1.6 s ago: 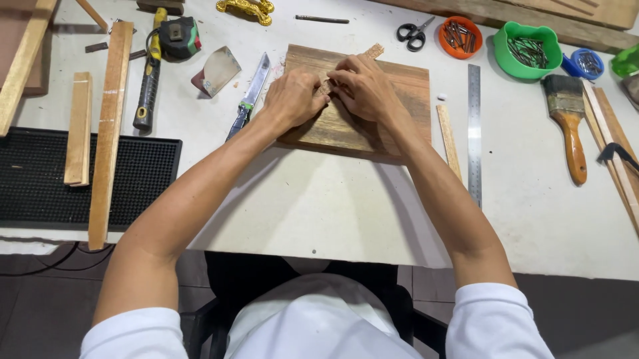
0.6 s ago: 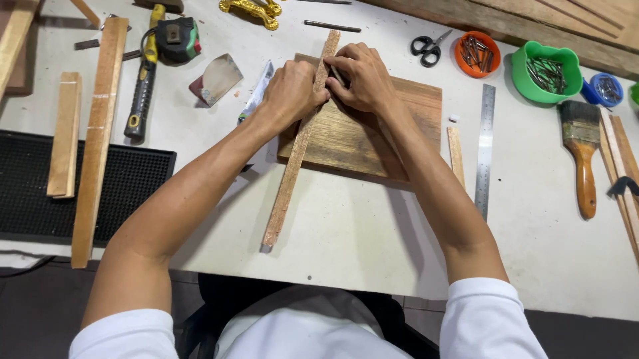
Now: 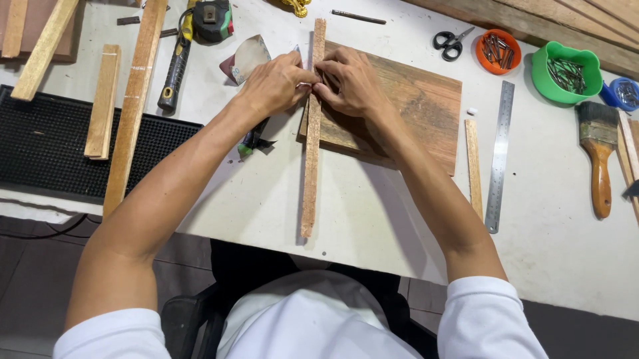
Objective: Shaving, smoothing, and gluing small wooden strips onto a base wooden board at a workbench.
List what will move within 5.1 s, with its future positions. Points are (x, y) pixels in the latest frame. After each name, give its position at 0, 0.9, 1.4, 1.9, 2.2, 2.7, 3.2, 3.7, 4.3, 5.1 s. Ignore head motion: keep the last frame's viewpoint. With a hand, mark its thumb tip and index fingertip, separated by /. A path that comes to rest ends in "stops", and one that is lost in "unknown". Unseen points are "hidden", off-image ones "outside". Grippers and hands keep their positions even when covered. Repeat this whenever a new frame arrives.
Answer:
long speckled wooden strip: (313, 130) (340, 96) (427, 110) (428, 118) (400, 110) (418, 105) (422, 96) (425, 102) stops
knife with black and green handle: (263, 118) (263, 118) (263, 118) (263, 118) (263, 118) (285, 97) (314, 76) (318, 82) (309, 94) (309, 80)
left hand: (311, 93)/(314, 82) (320, 83)/(325, 70) (390, 105)/(391, 93) (383, 106)/(380, 102) (343, 97)/(340, 91) (297, 108)/(281, 87) (318, 75)/(308, 56) (324, 83)/(321, 70) (316, 91)/(314, 63) (318, 79)/(313, 76)
right hand: (318, 88)/(318, 67) (345, 100)/(345, 82) (420, 112)/(417, 98) (418, 117)/(415, 105) (381, 104)/(379, 89) (328, 85)/(331, 69) (331, 72)/(340, 67) (331, 78)/(333, 73) stops

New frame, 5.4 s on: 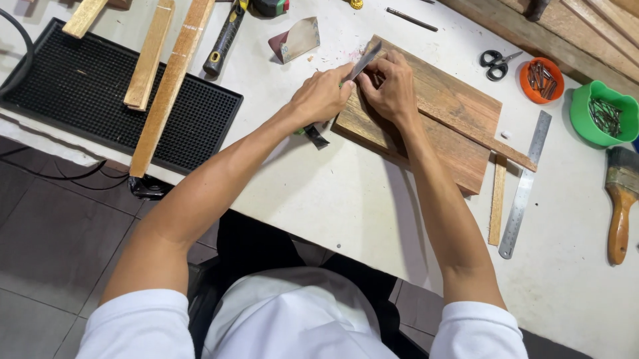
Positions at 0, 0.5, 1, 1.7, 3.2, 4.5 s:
long speckled wooden strip: (450, 121) (450, 122) (446, 116) (443, 119) (446, 116) (445, 109)
knife with black and green handle: (341, 86) (346, 90) (345, 77) (342, 84) (335, 63) (326, 84)
left hand: (351, 84)/(355, 70) (349, 81)/(354, 71) (346, 71)/(357, 65) (343, 74)/(350, 89) (337, 72)/(336, 65) (349, 56)/(353, 50)

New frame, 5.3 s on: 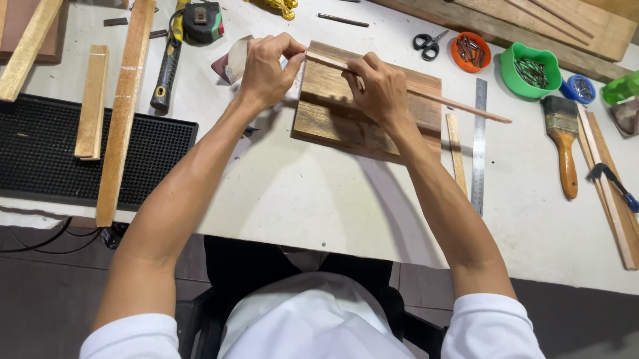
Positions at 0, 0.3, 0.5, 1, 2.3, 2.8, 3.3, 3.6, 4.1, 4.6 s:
long speckled wooden strip: (407, 89) (435, 87) (456, 96) (399, 89) (341, 82) (346, 100) (370, 115) (371, 104) (374, 87) (372, 85)
left hand: (303, 55)/(303, 54) (335, 73)/(336, 60) (361, 80)/(358, 65) (313, 59)/(314, 62) (299, 29)/(304, 45) (347, 72)/(348, 79) (375, 91)/(370, 80) (376, 83)/(371, 72) (380, 67)/(376, 53) (378, 63)/(372, 65)
right hand: (345, 76)/(351, 69) (374, 76)/(376, 56) (383, 88)/(393, 64) (375, 85)/(387, 83) (327, 84)/(331, 73) (341, 93)/(345, 79) (370, 120)/(382, 80) (371, 105)/(384, 69) (372, 86)/(385, 53) (370, 85)/(387, 65)

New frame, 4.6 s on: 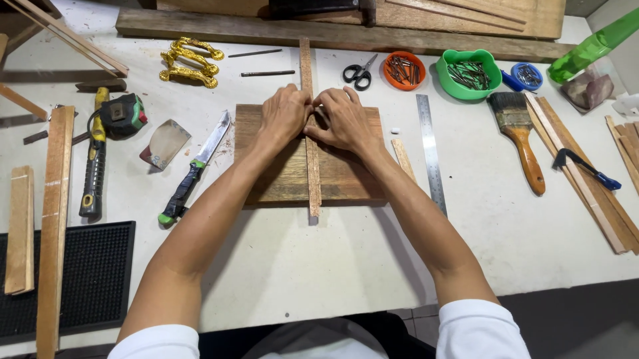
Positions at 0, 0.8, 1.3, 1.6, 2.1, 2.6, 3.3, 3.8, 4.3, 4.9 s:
long speckled wooden strip: (310, 128) (297, 123) stops
folded piece of sandpaper: (166, 145) (166, 145) (166, 145) (174, 142) (164, 130) (208, 107) (316, 126) (296, 154) (297, 127) (299, 122)
left hand: (309, 104)/(305, 107) (215, 145)/(204, 119) (152, 155)/(121, 132) (153, 153)/(137, 139) (143, 152)/(139, 150) (195, 127)/(184, 121) (310, 140)/(306, 137) (301, 163)/(284, 158) (299, 125)/(284, 125) (300, 120)/(288, 117)
right hand: (304, 131)/(319, 104) (236, 147)/(218, 106) (162, 146)/(128, 111) (172, 145)/(138, 118) (155, 139)/(156, 130) (210, 115)/(209, 112) (319, 144)/(323, 137) (306, 172)/(305, 165) (298, 160)/(307, 130) (299, 159)/(306, 123)

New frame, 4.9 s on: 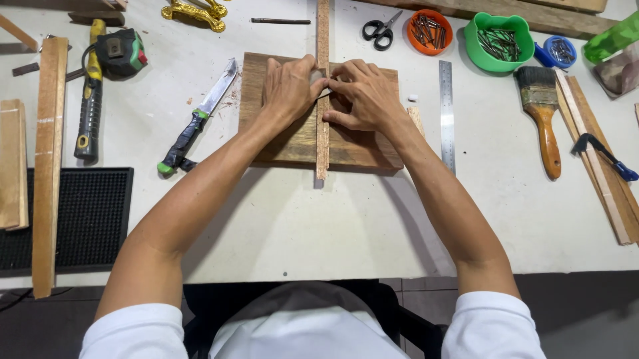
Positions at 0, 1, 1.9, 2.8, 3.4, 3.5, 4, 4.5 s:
folded piece of sandpaper: (321, 84) (316, 96) (318, 75) (313, 105) (316, 52) (316, 50) (315, 64) (315, 107)
left hand: (324, 80)/(312, 76) (320, 90)/(309, 88) (325, 69)/(312, 70) (316, 96)/(313, 82) (320, 44)/(317, 31) (320, 40)/(318, 28) (320, 54)/(315, 46) (319, 101)/(316, 89)
right hand: (320, 121)/(330, 84) (319, 139)/(325, 100) (318, 120)/(330, 80) (313, 152)/(320, 96) (314, 95)/(326, 46) (314, 94)/(326, 43) (314, 96)/(324, 62) (315, 157)/(322, 101)

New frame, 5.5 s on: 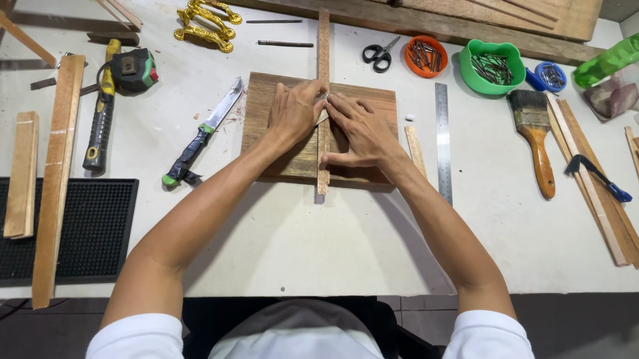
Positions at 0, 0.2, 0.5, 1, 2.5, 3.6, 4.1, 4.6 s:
folded piece of sandpaper: (321, 110) (322, 95) (321, 91) (319, 125) (318, 105) (317, 96) (320, 87) (317, 124)
left hand: (326, 102)/(322, 93) (327, 87)/(323, 79) (328, 83)/(324, 74) (324, 117)/(321, 110) (324, 96)/(320, 89) (323, 87)/(319, 80) (325, 77)/(321, 69) (323, 115)/(320, 110)
right hand: (321, 166)/(331, 102) (320, 151)/(333, 89) (323, 156)/(332, 87) (315, 171)/(326, 120) (317, 145)/(327, 101) (315, 127)/(325, 92) (314, 129)/(327, 83) (315, 158)/(326, 121)

